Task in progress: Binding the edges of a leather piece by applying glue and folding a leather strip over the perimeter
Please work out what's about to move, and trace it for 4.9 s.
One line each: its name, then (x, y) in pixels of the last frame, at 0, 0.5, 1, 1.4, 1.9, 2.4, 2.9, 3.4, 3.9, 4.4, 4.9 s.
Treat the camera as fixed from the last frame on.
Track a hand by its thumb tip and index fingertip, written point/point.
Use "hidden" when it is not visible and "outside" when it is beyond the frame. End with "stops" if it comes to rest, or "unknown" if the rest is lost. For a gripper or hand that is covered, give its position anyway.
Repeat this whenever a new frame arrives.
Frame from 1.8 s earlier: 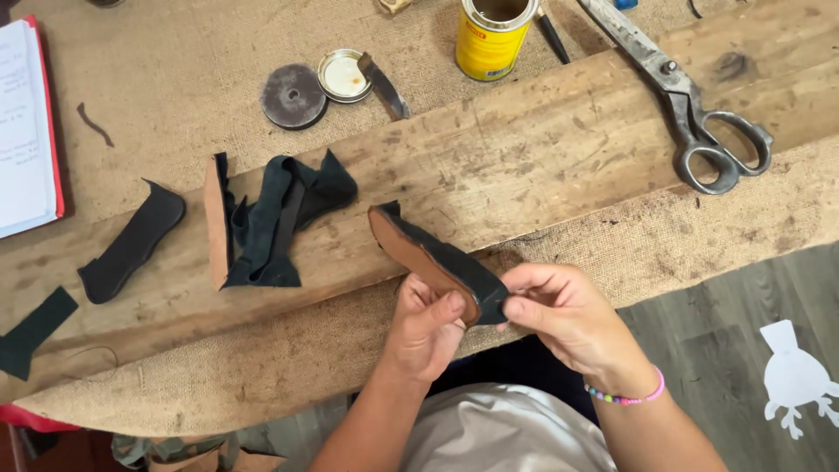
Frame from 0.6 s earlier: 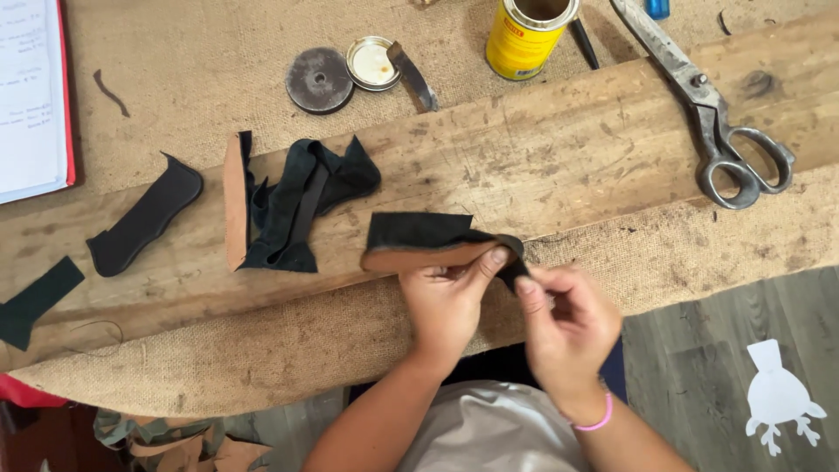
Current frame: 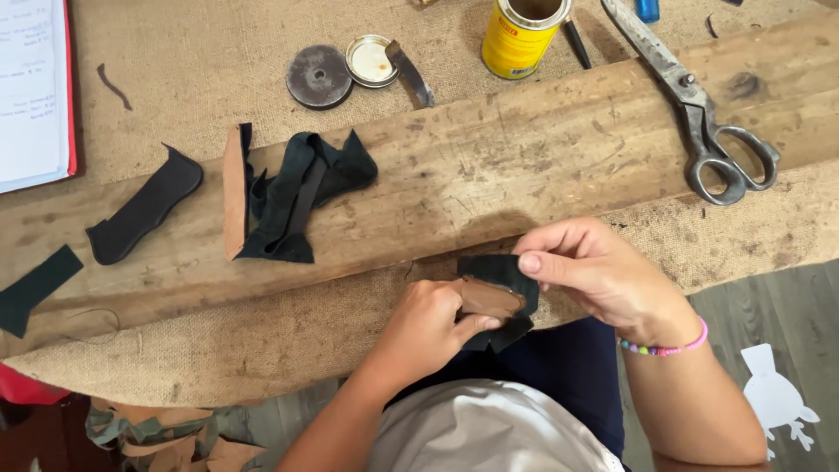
tan leather piece with black edge binding: (493, 300) (484, 295) (480, 301) (483, 301) (476, 312) (514, 318) (509, 215) (460, 286) (474, 300) (484, 303) (494, 306)
left hand: (508, 320)/(469, 315) (499, 304)/(495, 284) (488, 277)/(482, 272) (484, 285)/(481, 278) (487, 287)/(471, 267) (452, 280)/(452, 251) (407, 254)/(393, 222) (452, 297)/(435, 299) (485, 300)/(475, 303) (501, 309)/(491, 305) (513, 319)/(496, 321)
right hand: (527, 252)/(513, 267) (506, 273)/(501, 265) (514, 281)/(508, 282) (489, 315)/(499, 295) (511, 319)/(541, 281) (561, 260)/(565, 291) (570, 196)/(556, 217) (548, 258)/(531, 261) (505, 273)/(506, 274) stops

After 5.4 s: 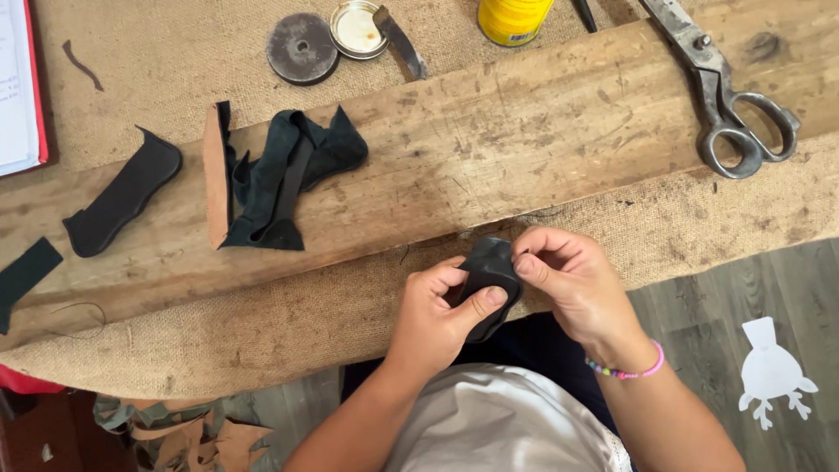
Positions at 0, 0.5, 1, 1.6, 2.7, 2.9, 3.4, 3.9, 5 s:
tan leather piece with black edge binding: (488, 283) (495, 278) (496, 280) (483, 267) (471, 254) (471, 259) (469, 259) (471, 260) (457, 247)
left hand: (510, 284)/(499, 292) (501, 291)/(492, 286) (504, 276)/(497, 269) (502, 288)/(493, 285) (516, 293)/(508, 274) (517, 301)/(516, 279) (513, 299)/(512, 288) (513, 298)/(512, 287) (490, 275)/(482, 268)
right hand: (514, 258)/(511, 258) (521, 234)/(508, 234) (516, 265)/(513, 264) (520, 252)/(514, 243) (527, 260)/(526, 263) (533, 256)/(534, 259) (532, 271)/(523, 275) (529, 255)/(522, 257) (542, 256)/(535, 256)

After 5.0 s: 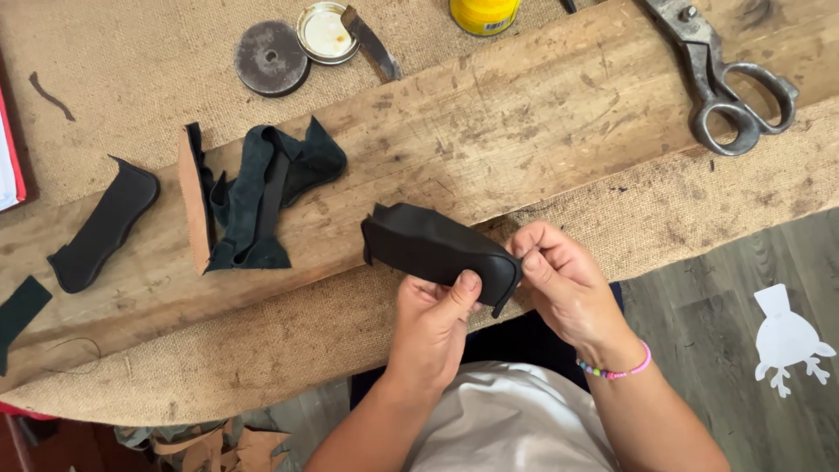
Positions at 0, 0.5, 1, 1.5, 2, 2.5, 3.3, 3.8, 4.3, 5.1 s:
tan leather piece with black edge binding: (442, 254) (443, 222) (439, 183) (412, 173) (412, 166) (416, 169) (406, 186) (411, 187) (417, 190) (406, 186)
left hand: (478, 279)/(469, 272) (426, 191)/(430, 183) (496, 265)/(459, 196) (426, 220)/(423, 213) (416, 210)/(416, 201) (406, 208)/(413, 200) (454, 279)/(440, 237) (464, 266)/(443, 224) (493, 257)/(442, 219) (462, 244)/(446, 219)
right hand: (528, 258)/(522, 258) (530, 194)/(541, 167) (477, 182)/(438, 168) (439, 186)/(438, 185) (428, 173)/(434, 180) (428, 206)/(430, 190) (420, 195)/(432, 193) (423, 193)/(436, 196) (470, 219)/(456, 190) (443, 209)/(421, 187)

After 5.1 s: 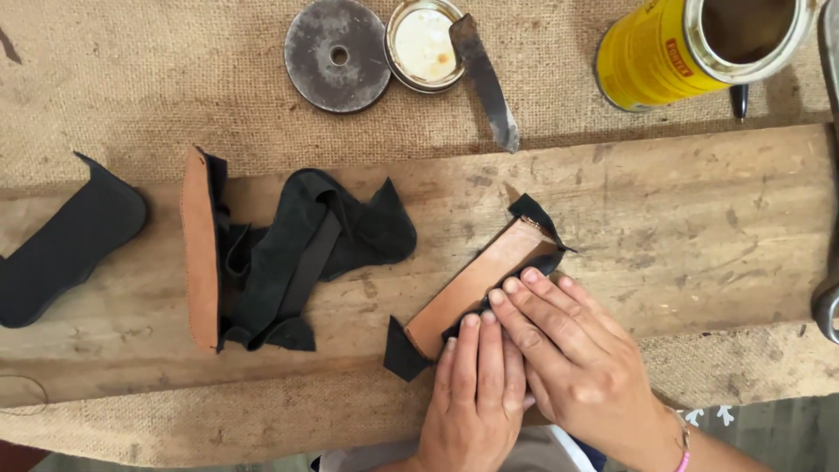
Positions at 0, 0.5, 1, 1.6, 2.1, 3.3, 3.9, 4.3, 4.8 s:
tan leather piece with black edge binding: (475, 285) (478, 276) (480, 287) (477, 285) (476, 287) (494, 300) (488, 298) (498, 293) (500, 279)
left hand: (530, 387)/(512, 337) (542, 395)/(515, 324) (534, 399)/(511, 335) (535, 398)/(509, 337) (537, 396)/(511, 337) (432, 324)/(434, 321) (420, 296)/(431, 304) (435, 275)/(459, 270) (461, 253)/(477, 244)
right hand: (523, 349)/(498, 304) (628, 299)/(608, 278) (566, 261)/(570, 257) (600, 270)/(572, 237) (599, 293)/(562, 247) (584, 304)/(560, 242) (548, 341)/(547, 288) (415, 393)/(410, 337) (416, 378)/(413, 333)

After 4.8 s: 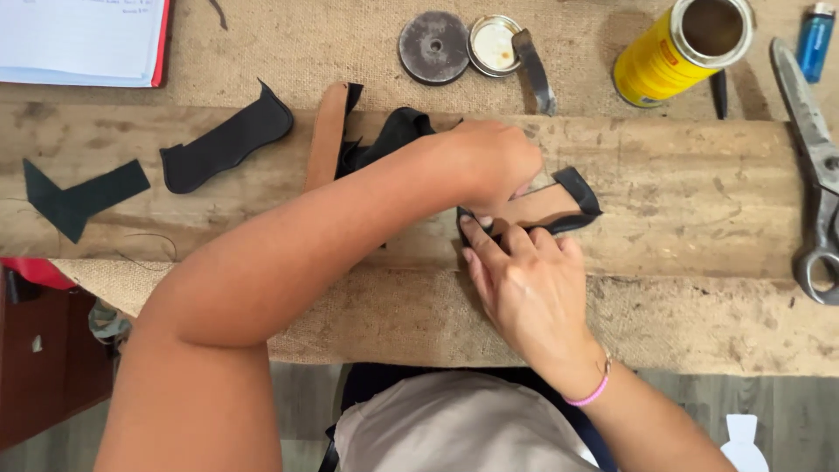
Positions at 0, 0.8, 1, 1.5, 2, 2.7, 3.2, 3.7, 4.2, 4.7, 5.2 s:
left hand: (498, 207)/(512, 198) (454, 258)/(466, 243) (448, 251)/(468, 242) (451, 240)/(473, 234) (450, 245)/(475, 236) (449, 244)/(477, 238) (455, 242)/(478, 234) (441, 254)/(471, 193) (453, 265)/(475, 233) (465, 271)/(482, 231) (463, 289)/(488, 225)
right hand: (464, 256)/(463, 233) (499, 251)/(469, 222) (520, 262)/(499, 233) (524, 300)/(513, 266) (507, 276)/(495, 236) (549, 262)/(550, 232) (542, 253)/(540, 224) (527, 273)/(546, 230) (531, 272)/(542, 232) stops

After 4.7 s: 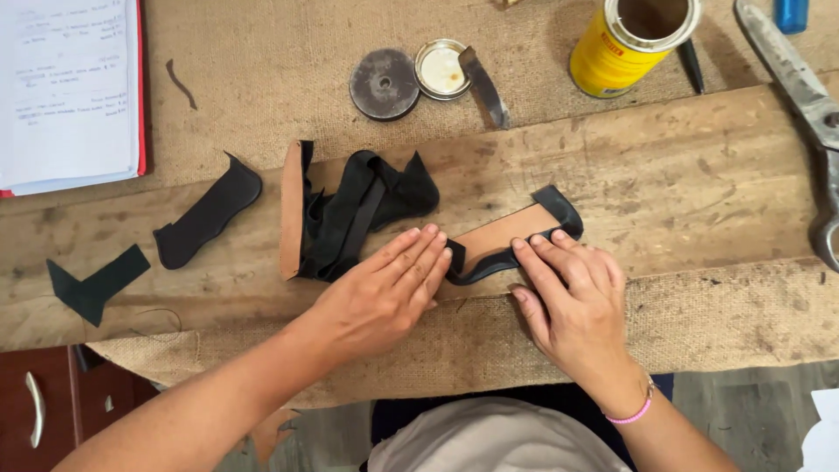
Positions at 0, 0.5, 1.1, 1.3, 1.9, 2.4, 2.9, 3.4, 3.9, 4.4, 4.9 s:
tan leather piece with black edge binding: (507, 235) (507, 236) (514, 243) (520, 245) (548, 231) (546, 223) (546, 223) (550, 218) (545, 216) (545, 218) (555, 218)
left hand: (441, 299)/(451, 256) (448, 313)/(460, 247) (462, 280)/(472, 260) (481, 278)/(477, 265) (513, 264)/(512, 255) (510, 292)/(516, 266) (505, 282)/(517, 261) (509, 281)/(533, 245) (508, 282)/(518, 261) (512, 273)/(515, 263) (512, 261)/(503, 252)
right hand: (512, 289)/(515, 246) (510, 290)/(515, 245) (554, 301)/(560, 266) (537, 303)/(544, 269) (574, 283)/(573, 261) (520, 284)/(536, 275) (524, 278)/(533, 272) (514, 281)/(528, 281) (519, 273)/(529, 281) (525, 291)/(526, 283) (523, 295)/(519, 281)

